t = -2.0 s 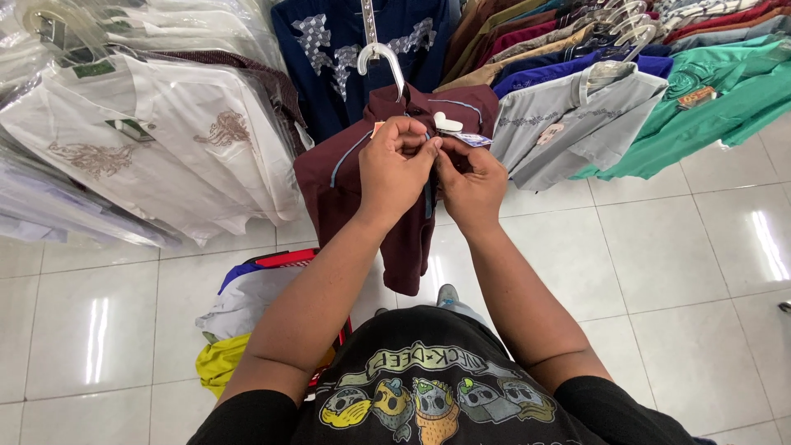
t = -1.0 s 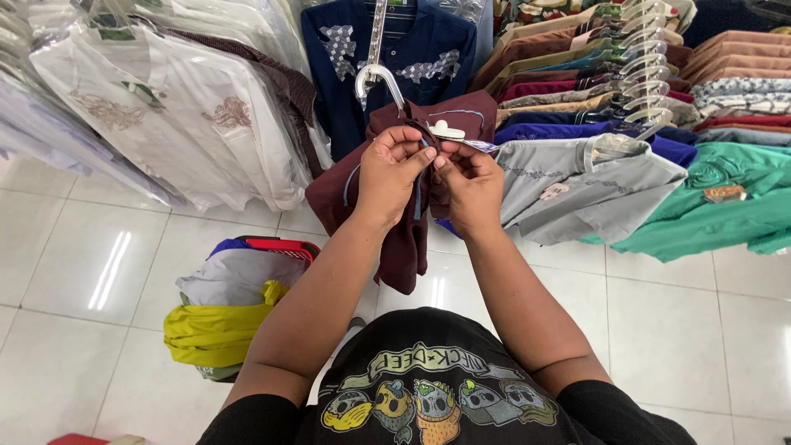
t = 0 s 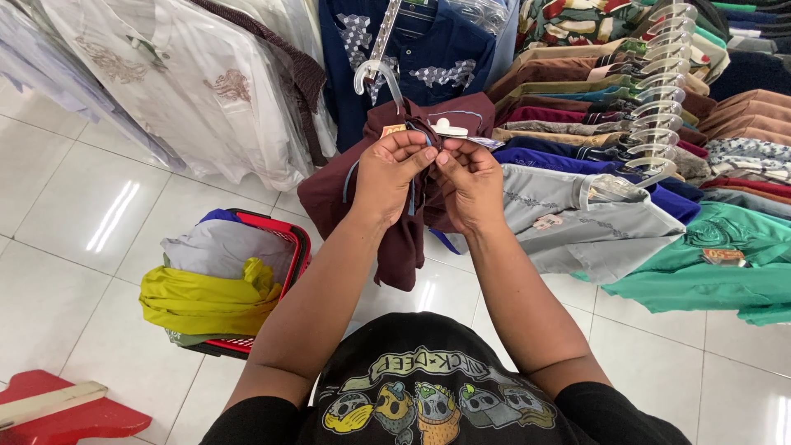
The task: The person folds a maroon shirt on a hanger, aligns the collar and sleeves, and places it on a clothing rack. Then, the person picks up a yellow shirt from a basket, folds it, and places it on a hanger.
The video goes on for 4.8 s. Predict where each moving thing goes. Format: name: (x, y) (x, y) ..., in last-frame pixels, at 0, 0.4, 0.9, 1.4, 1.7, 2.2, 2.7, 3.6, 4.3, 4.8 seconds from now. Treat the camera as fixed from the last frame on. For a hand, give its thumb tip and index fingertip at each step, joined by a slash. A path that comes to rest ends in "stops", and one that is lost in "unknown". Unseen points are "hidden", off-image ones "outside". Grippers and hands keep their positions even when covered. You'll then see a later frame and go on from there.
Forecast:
maroon shirt with hanger: (398, 176) (401, 171) (400, 165) (377, 169) (349, 171) (307, 171) (299, 167) (334, 183) (403, 178) (417, 173)
left hand: (435, 148)/(423, 137) (436, 148)/(425, 140) (430, 150)/(418, 144) (398, 155)/(378, 142) (365, 161)/(346, 150) (317, 169)/(296, 133) (309, 177)/(311, 139) (338, 150)/(341, 151) (434, 135)/(440, 127) (446, 121)/(444, 101)
right hand: (439, 154)/(448, 143) (442, 147)/(450, 139) (443, 150)/(443, 144) (405, 164)/(417, 167) (410, 142)/(415, 129) (355, 153)/(360, 143) (323, 169)/(320, 155) (384, 159)/(403, 142) (450, 147)/(460, 136) (455, 135)/(472, 117)

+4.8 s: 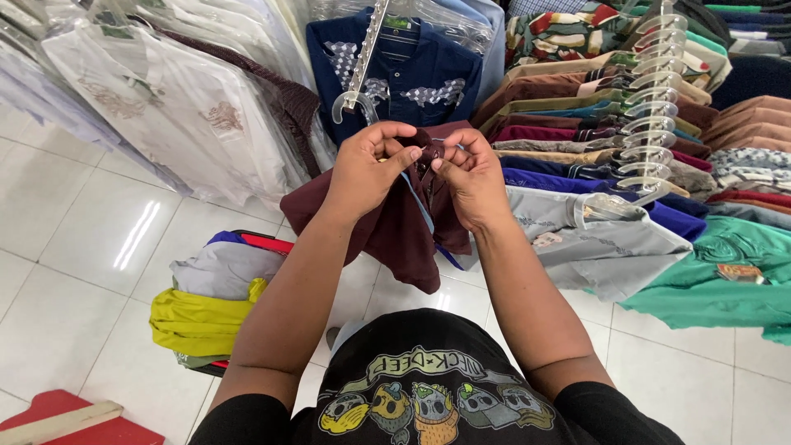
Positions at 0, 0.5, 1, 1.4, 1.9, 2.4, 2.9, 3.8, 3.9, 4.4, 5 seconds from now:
maroon shirt with hanger: (393, 200) (400, 193) (384, 180) (360, 174) (324, 179) (301, 183) (310, 183) (361, 170) (366, 169) (367, 165) (351, 171)
left hand: (417, 149)/(414, 128) (416, 151)/(422, 118) (401, 156)/(405, 144) (372, 151)/(373, 152) (345, 158)/(344, 159) (339, 162)/(342, 160) (342, 162)/(352, 160) (371, 145)/(378, 137) (371, 147)/(375, 124) (366, 156)/(371, 141) (305, 148)/(304, 111)
right hand: (432, 160)/(448, 141) (420, 158)/(421, 145) (414, 152)/(413, 149) (385, 150)/(385, 148) (360, 167)/(383, 148) (360, 178)/(378, 167) (346, 170)/(362, 161) (375, 160)/(390, 149) (379, 157)/(395, 145) (383, 156)/(397, 142) (431, 165)/(438, 157)

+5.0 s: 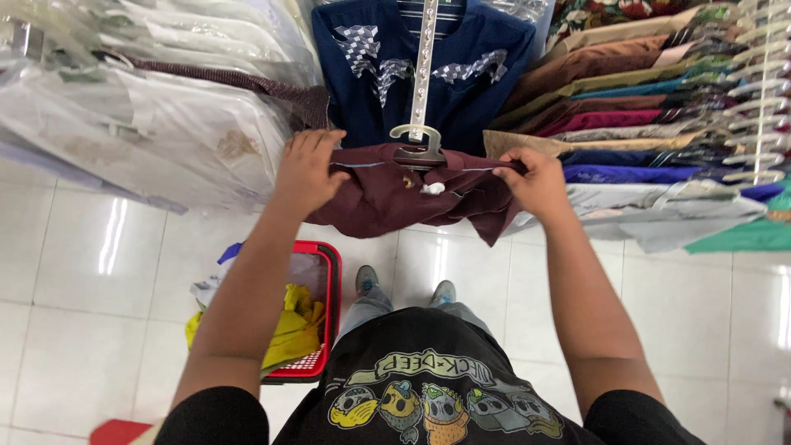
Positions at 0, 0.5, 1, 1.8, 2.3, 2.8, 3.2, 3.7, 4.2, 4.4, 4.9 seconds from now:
maroon shirt with hanger: (408, 192) (397, 183) (393, 186) (397, 190) (414, 206) (439, 230) (419, 237) (395, 262) (384, 310) (391, 304) (415, 327)
left hand: (349, 174)/(342, 131) (332, 160)/(337, 139) (329, 145)/(339, 137) (354, 222)/(343, 196) (438, 286)/(438, 284) (428, 251)/(440, 252) (410, 297)/(402, 275) (369, 330)/(363, 340) (352, 359)/(346, 360) (362, 363)/(350, 336) (354, 373)/(367, 370)
right hand: (496, 170)/(503, 160) (473, 192)/(480, 164) (469, 185)/(472, 178) (478, 239)/(487, 230) (500, 251)/(488, 249) (508, 273)/(499, 265) (481, 276)/(487, 272) (447, 314)/(445, 313) (447, 361)/(439, 342) (462, 362)/(452, 358) (489, 352)/(475, 368)

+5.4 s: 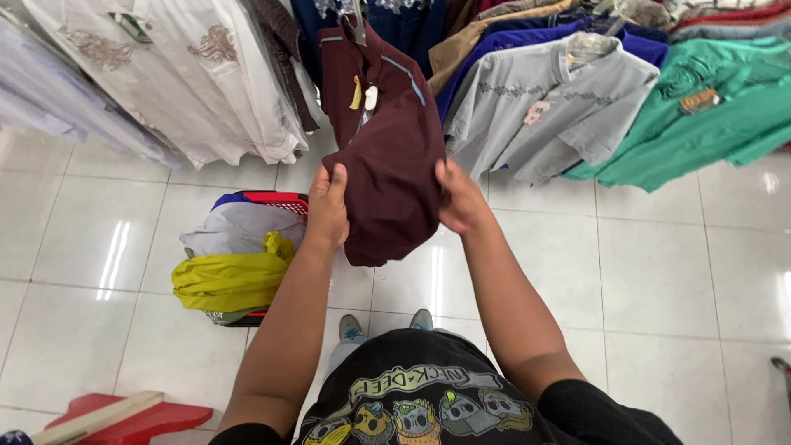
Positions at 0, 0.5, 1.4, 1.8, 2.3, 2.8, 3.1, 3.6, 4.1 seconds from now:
maroon shirt with hanger: (383, 142) (388, 139) (371, 140) (342, 126) (326, 145) (322, 135) (322, 140) (350, 135) (383, 117)
left hand: (344, 161)/(352, 151) (349, 199)/(357, 203) (346, 180)/(352, 178) (304, 174)/(320, 186) (299, 185)/(316, 188) (315, 186)/(324, 197) (304, 170)/(313, 179) (331, 170)/(335, 178) (358, 154)/(366, 160)
right hand: (435, 160)/(420, 147) (444, 174)/(438, 189) (426, 183)/(419, 179) (423, 173)/(409, 192) (377, 206)/(384, 172) (386, 190)/(374, 205) (414, 180)/(398, 191) (414, 189)/(405, 179) (450, 149)/(438, 164)

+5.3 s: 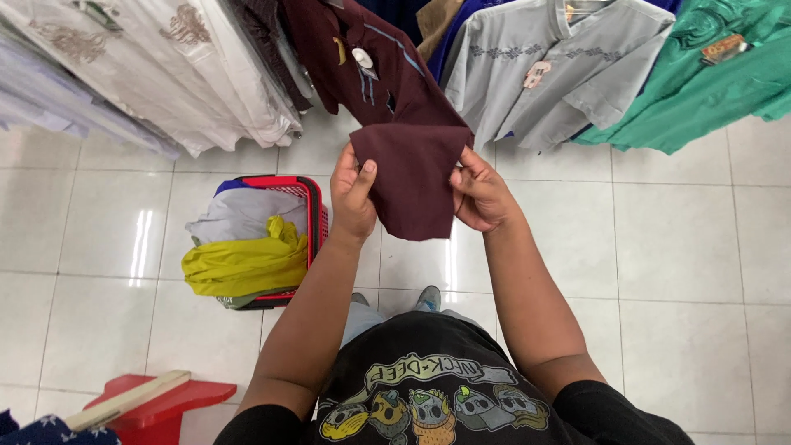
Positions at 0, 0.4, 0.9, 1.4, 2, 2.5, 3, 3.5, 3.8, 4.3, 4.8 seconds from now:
maroon shirt with hanger: (389, 99) (347, 97) (307, 108) (294, 108) (358, 86) (340, 27) (350, 23) (344, 70) (340, 74) (323, 95) (316, 98)
left hand: (373, 158)/(370, 135) (331, 158)/(344, 166) (278, 158)/(293, 155) (272, 162)/(281, 154) (282, 146)/(285, 142) (302, 14)/outside (293, 46)/(296, 29) (282, 137)/(280, 137) (324, 166)/(328, 153) (293, 164)/(300, 158) (275, 159)/(297, 174)
right hand: (455, 177)/(447, 147) (430, 154)/(419, 162) (379, 179)/(378, 176) (354, 177)/(349, 185) (395, 154)/(405, 147) (365, 49)/(370, 22) (386, 27)/outside (364, 112)/(364, 97) (338, 146)/(336, 161) (349, 182)/(341, 182) (365, 158)/(355, 171)

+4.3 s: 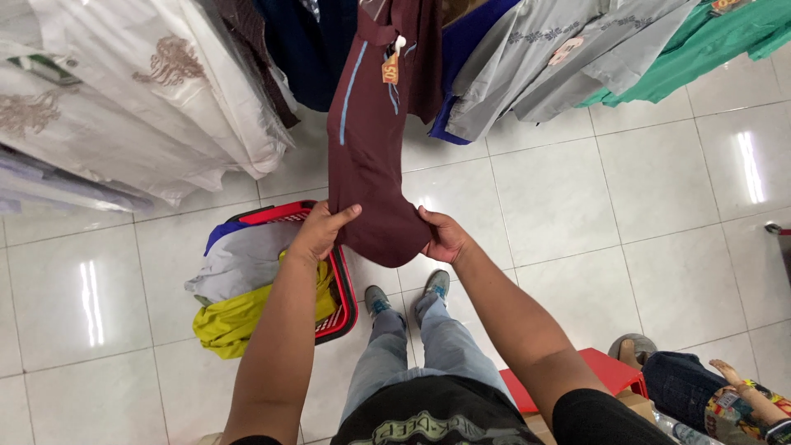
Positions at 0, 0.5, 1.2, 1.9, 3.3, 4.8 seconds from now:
maroon shirt with hanger: (377, 117) (380, 125) (425, 152) (405, 157) (325, 233) (399, 237)
left hand: (364, 206)/(364, 196) (344, 206)/(365, 215) (432, 254)/(432, 221) (394, 234)/(408, 249) (308, 315)/(320, 319) (359, 322)/(374, 321)
right hand: (419, 209)/(407, 210) (447, 182)/(436, 198) (510, 178)/(467, 196) (449, 222)/(452, 256) (381, 292)/(378, 320) (483, 263)/(473, 292)

